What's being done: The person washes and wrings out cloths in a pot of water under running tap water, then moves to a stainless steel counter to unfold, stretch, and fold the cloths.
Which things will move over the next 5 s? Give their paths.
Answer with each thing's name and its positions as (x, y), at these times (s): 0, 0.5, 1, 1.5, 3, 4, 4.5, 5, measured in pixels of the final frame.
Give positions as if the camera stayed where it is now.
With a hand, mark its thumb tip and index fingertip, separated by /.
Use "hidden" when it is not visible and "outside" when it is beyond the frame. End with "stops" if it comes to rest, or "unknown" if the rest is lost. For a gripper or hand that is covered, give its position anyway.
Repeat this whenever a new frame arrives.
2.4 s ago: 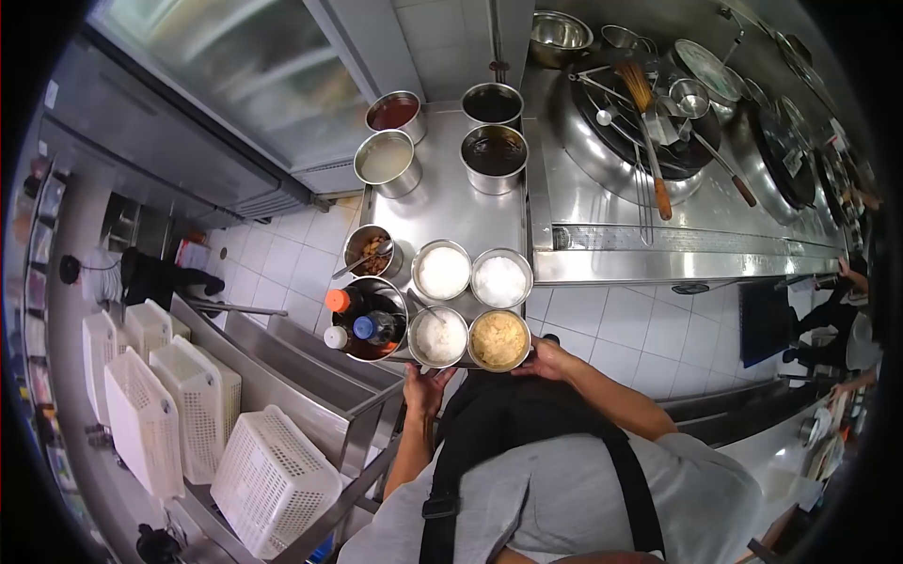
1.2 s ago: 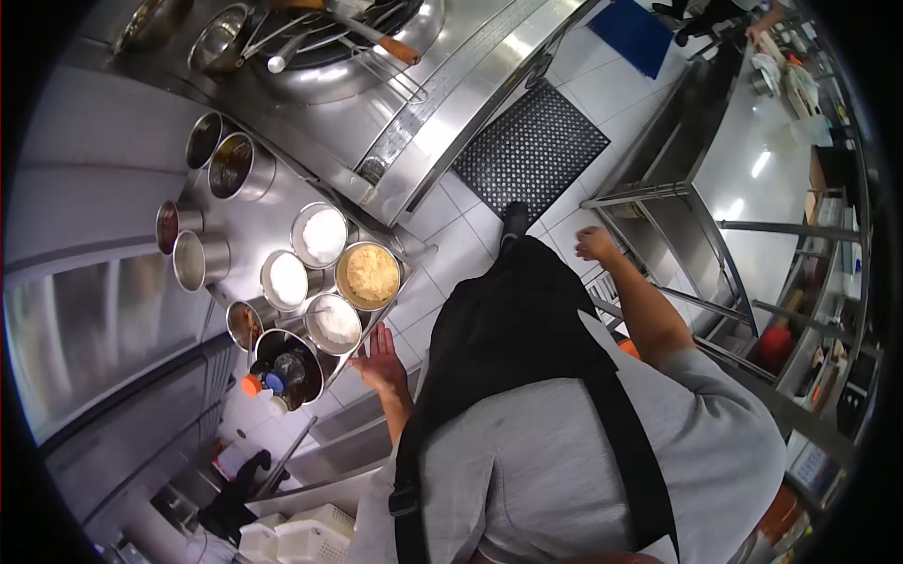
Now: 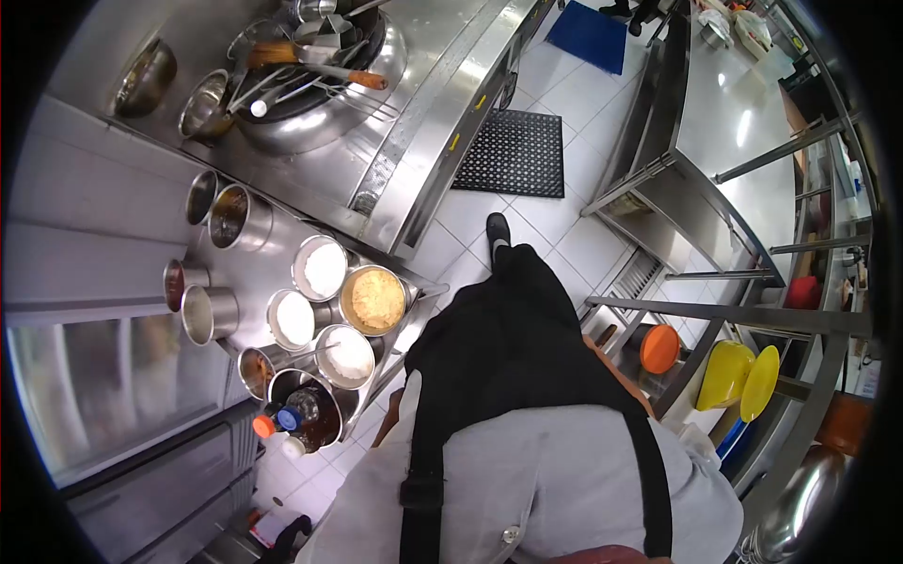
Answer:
left hand: (406, 381)/(408, 384) (413, 365)/(414, 370) (438, 340)/(436, 351) (466, 143)/(464, 139) (455, 132)/(436, 105) stops
right hand: (569, 342)/(572, 343) (665, 156)/(682, 131) (668, 111)/(688, 93) (676, 109)/(692, 93) (676, 107)/(690, 95) (674, 99)/(688, 80) stops

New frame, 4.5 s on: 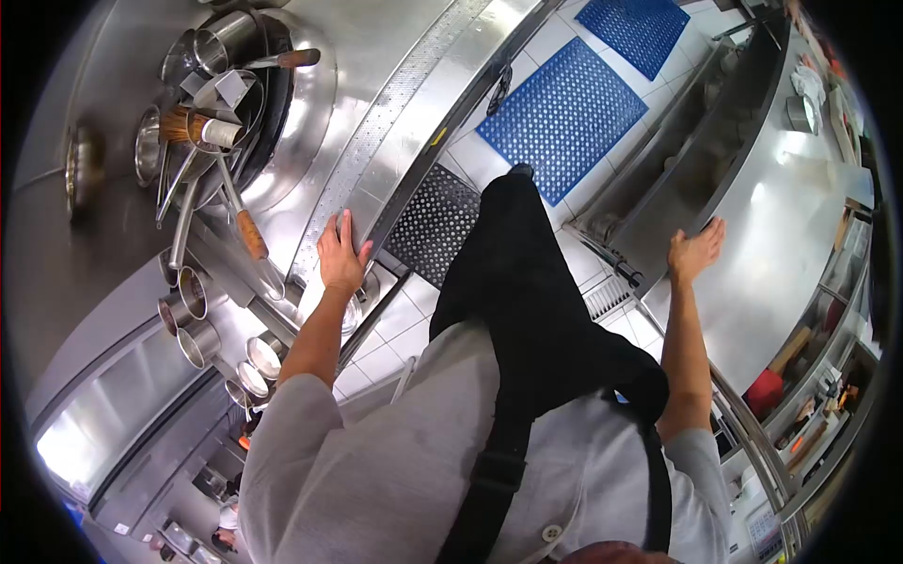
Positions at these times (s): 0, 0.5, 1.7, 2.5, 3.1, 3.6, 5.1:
left hand: (369, 242)/(347, 209) (368, 243)/(346, 211) (369, 244)/(344, 211) outside outside outside outside
right hand: (685, 231)/(719, 217) (683, 231)/(718, 216) (696, 235)/(729, 219) (761, 119)/(784, 109) (760, 113)/(782, 102) unknown

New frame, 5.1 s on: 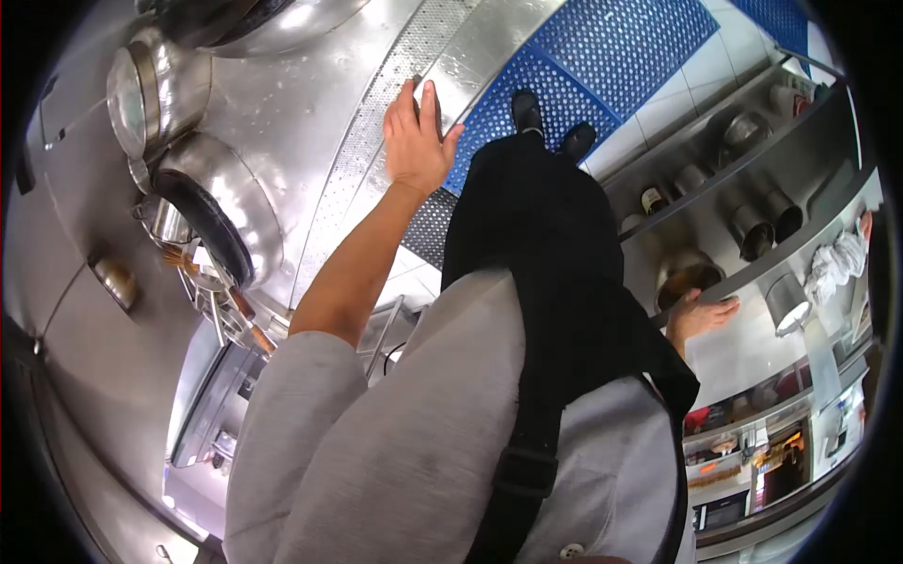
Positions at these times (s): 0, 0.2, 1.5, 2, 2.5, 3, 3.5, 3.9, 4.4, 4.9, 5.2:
left hand: (462, 124)/(431, 79) (459, 130)/(427, 87) (459, 131)/(429, 89) (457, 130)/(432, 83) (419, 116)/(389, 87) (614, 33)/(613, 31) outside (771, 8)/(764, 8) unknown
right hand: (704, 286)/(741, 297) (702, 291)/(739, 302) (707, 297)/(745, 308) (725, 296)/(753, 296) unknown

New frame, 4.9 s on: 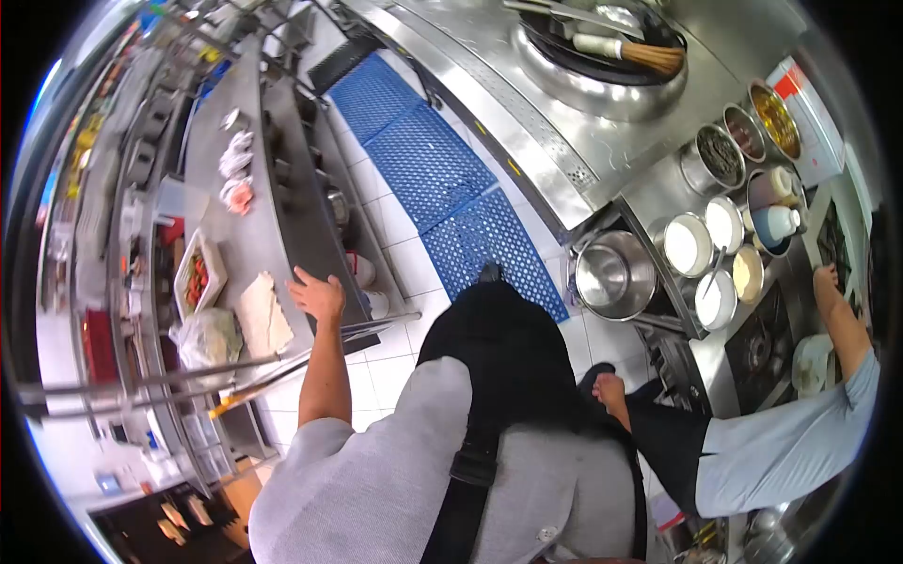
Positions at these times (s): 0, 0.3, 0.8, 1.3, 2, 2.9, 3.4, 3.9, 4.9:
left hand: (330, 279)/(298, 268) (325, 338)/(297, 315) (321, 340)/(295, 315) (321, 342)/(293, 316) (312, 318)/(290, 309) (302, 316)/(285, 307) (301, 313)/(286, 304) (300, 296)/(281, 279) (309, 306)/(279, 289)
right hand: (599, 373)/(596, 383) (592, 410)/(590, 416) (589, 396)/(587, 394) (589, 402)/(587, 404) (511, 280)/(510, 281) (481, 183)/(487, 187) (534, 220)/(538, 221) (490, 222)/(492, 227) (499, 379)/(496, 378)

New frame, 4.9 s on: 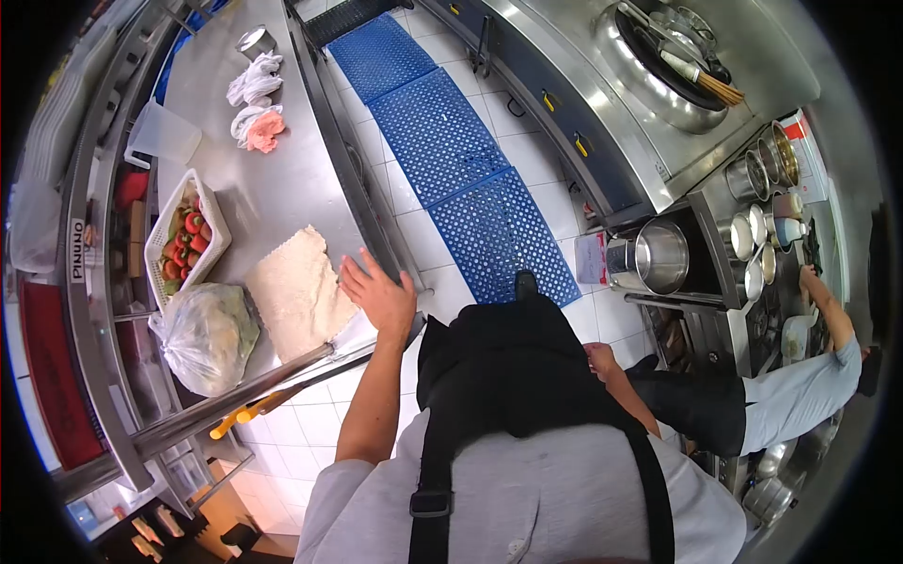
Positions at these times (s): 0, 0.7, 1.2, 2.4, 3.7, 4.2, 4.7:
left hand: (401, 275)/(361, 250) (398, 266)/(364, 237) (380, 218)/(357, 201) (335, 47)/(327, 53) outside outside outside
right hand: (584, 350)/(580, 350) (590, 339)/(588, 342) (547, 145)/(548, 151) outside outside outside outside

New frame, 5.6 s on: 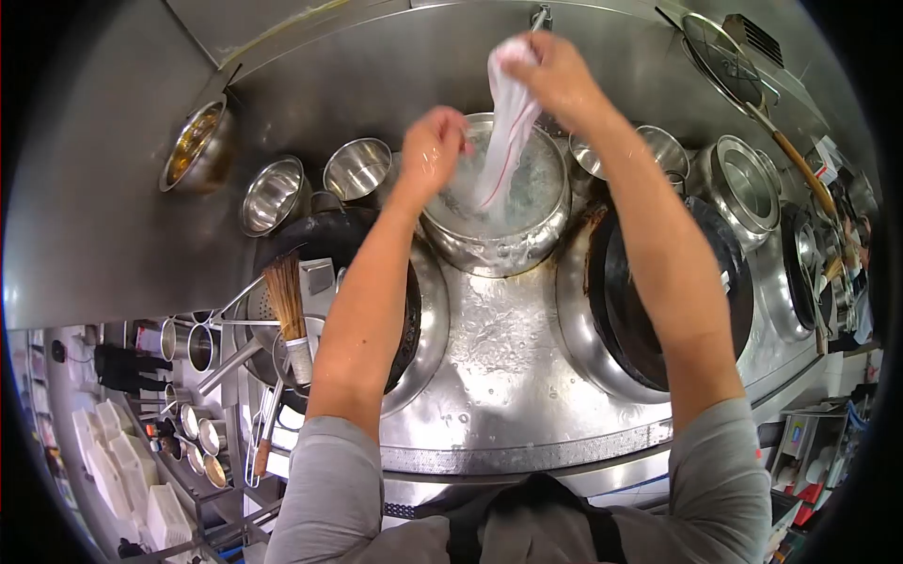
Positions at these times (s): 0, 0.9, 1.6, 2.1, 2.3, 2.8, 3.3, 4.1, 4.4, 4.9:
white cloth with red stripe: (509, 116) (496, 180) (496, 203) (505, 142) (507, 218) (527, 404) (550, 412) (658, 478) (690, 496) hidden
left hand: (460, 127)/(464, 126) (499, 185)/(497, 179) (486, 212)/(490, 187) (460, 138)/(479, 135) (476, 167)/(500, 170) (500, 375)/(515, 357) (539, 438)/(550, 411) (527, 442)/(523, 442) (549, 436)/(551, 410) (515, 447)/(509, 440)
right hand: (505, 66)/(510, 56) (499, 188)/(499, 173) (501, 203)/(500, 190) (565, 139)/(541, 139) (532, 190)/(495, 198) (497, 401)/(494, 400) (548, 420)/(553, 400) (530, 441)/(528, 425) (671, 497)/(690, 481) outside

